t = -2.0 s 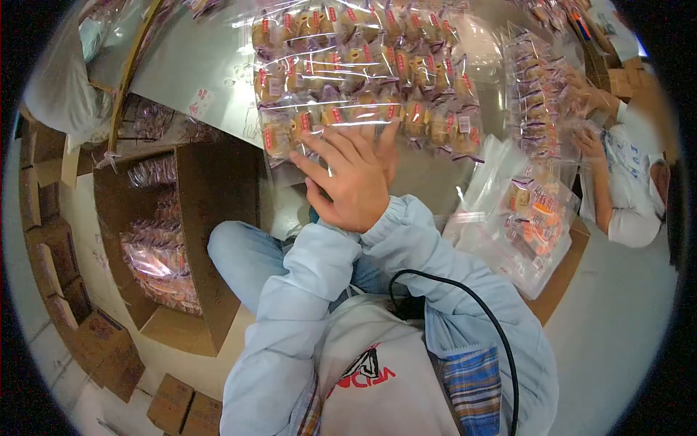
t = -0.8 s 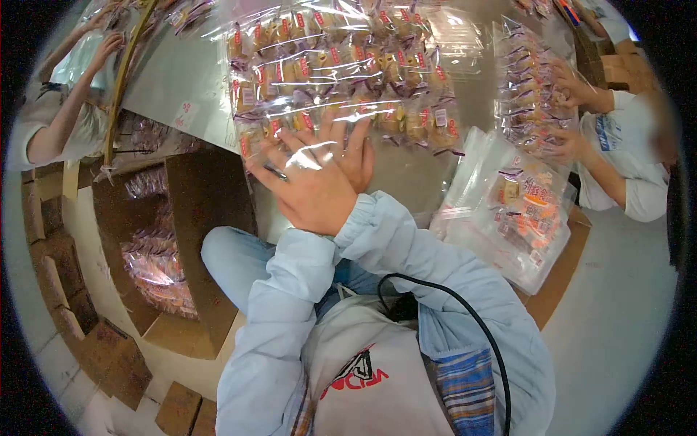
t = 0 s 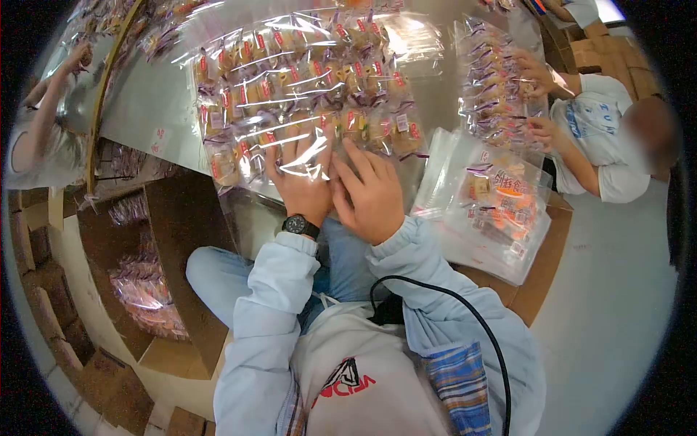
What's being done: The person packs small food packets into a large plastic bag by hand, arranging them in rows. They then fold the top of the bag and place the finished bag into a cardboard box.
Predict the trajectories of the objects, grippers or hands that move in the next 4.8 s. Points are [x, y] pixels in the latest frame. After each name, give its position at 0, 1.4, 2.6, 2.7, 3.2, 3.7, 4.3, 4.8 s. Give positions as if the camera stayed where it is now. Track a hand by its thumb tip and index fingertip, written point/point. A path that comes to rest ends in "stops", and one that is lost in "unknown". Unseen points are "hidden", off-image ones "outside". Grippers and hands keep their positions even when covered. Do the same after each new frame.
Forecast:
large clear plastic bag with rows of snack packets: [302, 93] [280, 93] [301, 93] stops
small purple-edged pastry packet: hidden hidden [360, 224] [359, 225] [329, 220] [322, 226] [330, 234] [353, 227]
small purple-edged pastry packet with green mark: hidden outside [396, 186] [398, 189] [378, 214] [393, 228] [335, 208] [351, 206]
left hand: [329, 160]/[325, 138] [325, 163]/[332, 135] [365, 241]/[350, 210] [366, 241]/[349, 208] [326, 237]/[322, 195] [316, 241]/[318, 194] [331, 218]/[316, 179] [349, 226]/[335, 177]
right hand: [342, 187]/[336, 155] outside [379, 212]/[372, 194] [384, 217]/[376, 196] [399, 223]/[400, 183] [412, 223]/[399, 182] [339, 257]/[339, 213] [348, 228]/[360, 196]

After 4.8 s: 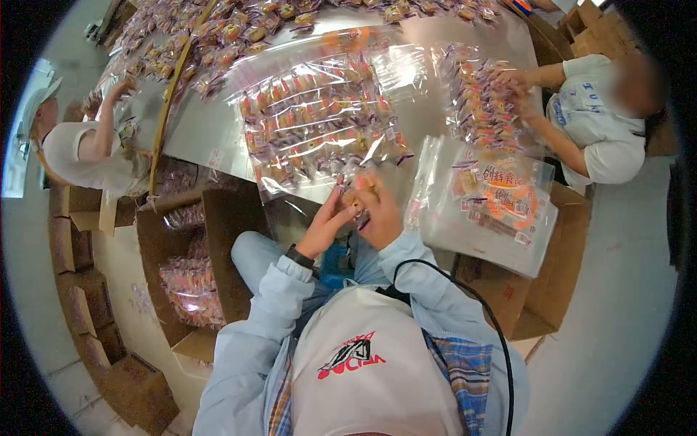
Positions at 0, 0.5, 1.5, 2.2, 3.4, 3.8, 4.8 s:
small purple-edged pastry packet: [355, 211] [359, 221] [346, 197] [365, 178] [346, 165] [346, 161] hidden
small purple-edged pastry packet with green mark: [353, 196] [359, 196] [343, 172] [359, 160] [353, 145] [357, 143] hidden
left hand: [352, 210]/[342, 177] [328, 178]/[327, 150] [319, 167]/[332, 138] [329, 165]/[330, 145] [330, 170]/[324, 139] [331, 164]/[327, 143] [338, 171]/[326, 138]
right hand: [352, 214]/[355, 186] [356, 231]/[357, 207] [338, 208]/[334, 183] [346, 180]/[362, 157] [336, 172]/[346, 146] [341, 166]/[341, 147] [346, 162]/[335, 137]

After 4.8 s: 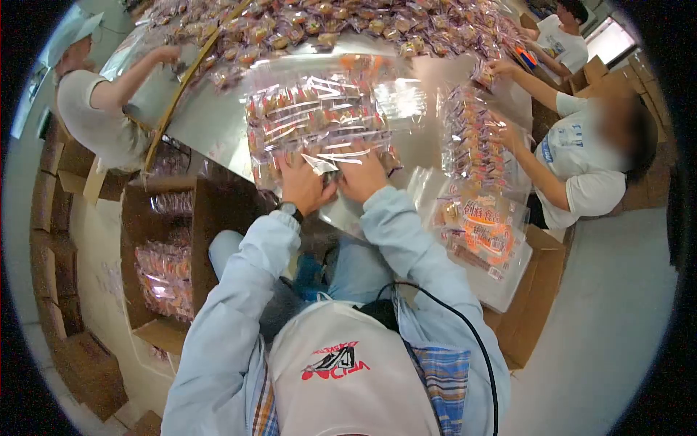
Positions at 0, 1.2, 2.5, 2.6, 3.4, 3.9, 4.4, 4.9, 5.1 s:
left hand: [330, 183]/[324, 149] [336, 172]/[346, 145] [380, 176]/[379, 154] [381, 177]/[379, 156] [311, 178]/[303, 157] [300, 176]/[303, 156] [262, 177]/[249, 158] [263, 199]/[256, 177] [263, 201]/[257, 180]
right hand: [338, 176]/[333, 150] [392, 172]/[397, 145] [398, 190]/[396, 183] [396, 191]/[396, 185] [324, 183]/[319, 157] [307, 173]/[307, 151] [293, 177]/[279, 157] [274, 187]/[266, 175] [270, 188]/[267, 174]

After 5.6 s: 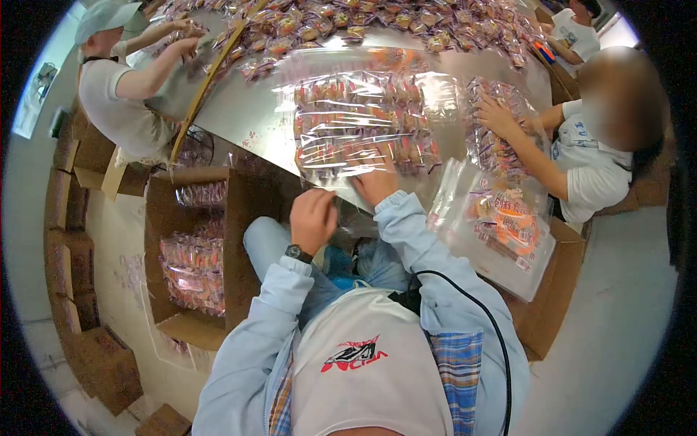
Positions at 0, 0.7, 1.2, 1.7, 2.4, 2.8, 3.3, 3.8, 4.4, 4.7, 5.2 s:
left hand: [328, 206]/[327, 189] [328, 199]/[315, 172] [328, 202]/[315, 170] [350, 199]/[348, 171] [365, 177]/[364, 154] [367, 174]/[365, 156] [362, 182]/[362, 160] [336, 173]/[333, 144] [302, 184]/[299, 170] [303, 188]/[302, 176] [299, 194]/[299, 181]
right hand: [352, 175]/[345, 149] [339, 199]/[332, 175] [332, 204]/[322, 176] [355, 196]/[354, 171] [371, 192]/[370, 165] [377, 189]/[373, 163] [398, 192]/[395, 173] [379, 184]/[380, 157] [312, 179]/[305, 153] [311, 169]/[304, 156] [342, 169]/[338, 137]

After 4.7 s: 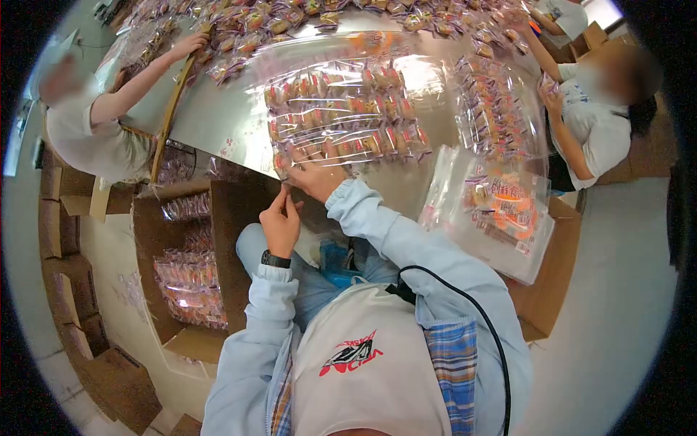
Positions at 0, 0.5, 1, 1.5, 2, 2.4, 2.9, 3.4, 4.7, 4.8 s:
large clear plastic bag with rows of snack packets: [341, 116] [344, 119] [342, 120] [350, 126] [354, 123] [357, 120] [360, 119] [359, 120] [351, 125] [350, 123]
left hand: [288, 195]/[286, 182] [285, 201]/[283, 187] [289, 199]/[287, 188] [380, 219]/[386, 202] [414, 168]/[425, 150] [412, 171]/[423, 157] [412, 168]/[426, 149] [409, 177]/[424, 154] [371, 195]/[341, 163] [369, 195]/[339, 164]
right hand: [294, 174]/[285, 162] [327, 171]/[319, 137] [326, 166]/[322, 132] [424, 155]/[434, 135] [434, 160]/[431, 159] [432, 173]/[432, 169] [433, 175]/[433, 173] [431, 183]/[435, 171] [400, 232]/[402, 229] [399, 231]/[401, 229]

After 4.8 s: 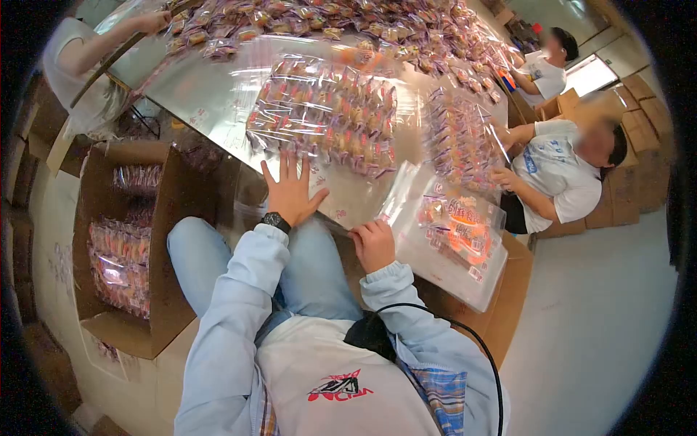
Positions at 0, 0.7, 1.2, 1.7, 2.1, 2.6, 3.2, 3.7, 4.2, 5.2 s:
large clear plastic bag with rows of snack packets: [325, 112] [324, 115] [323, 117] [323, 117] [326, 119] [327, 126] [329, 125] [325, 119] stops
left hand: [326, 192]/[303, 155] [326, 189]/[303, 156] [304, 200]/[285, 161] [247, 212]/[260, 196] [248, 217]/[263, 206] [239, 235]/[254, 224] [291, 214]/[292, 185] [292, 211]/[286, 175] [293, 216]/[286, 184] [284, 192]/[279, 191]
right hand: [352, 234]/[354, 231] [351, 298]/[348, 293] [410, 317]/[416, 315] [408, 306]/[411, 304] [350, 246]/[347, 227] [366, 254]/[357, 241] [325, 216]/[314, 193] [307, 178]/[301, 162] [272, 178]/[252, 165] [274, 150]/[276, 115]

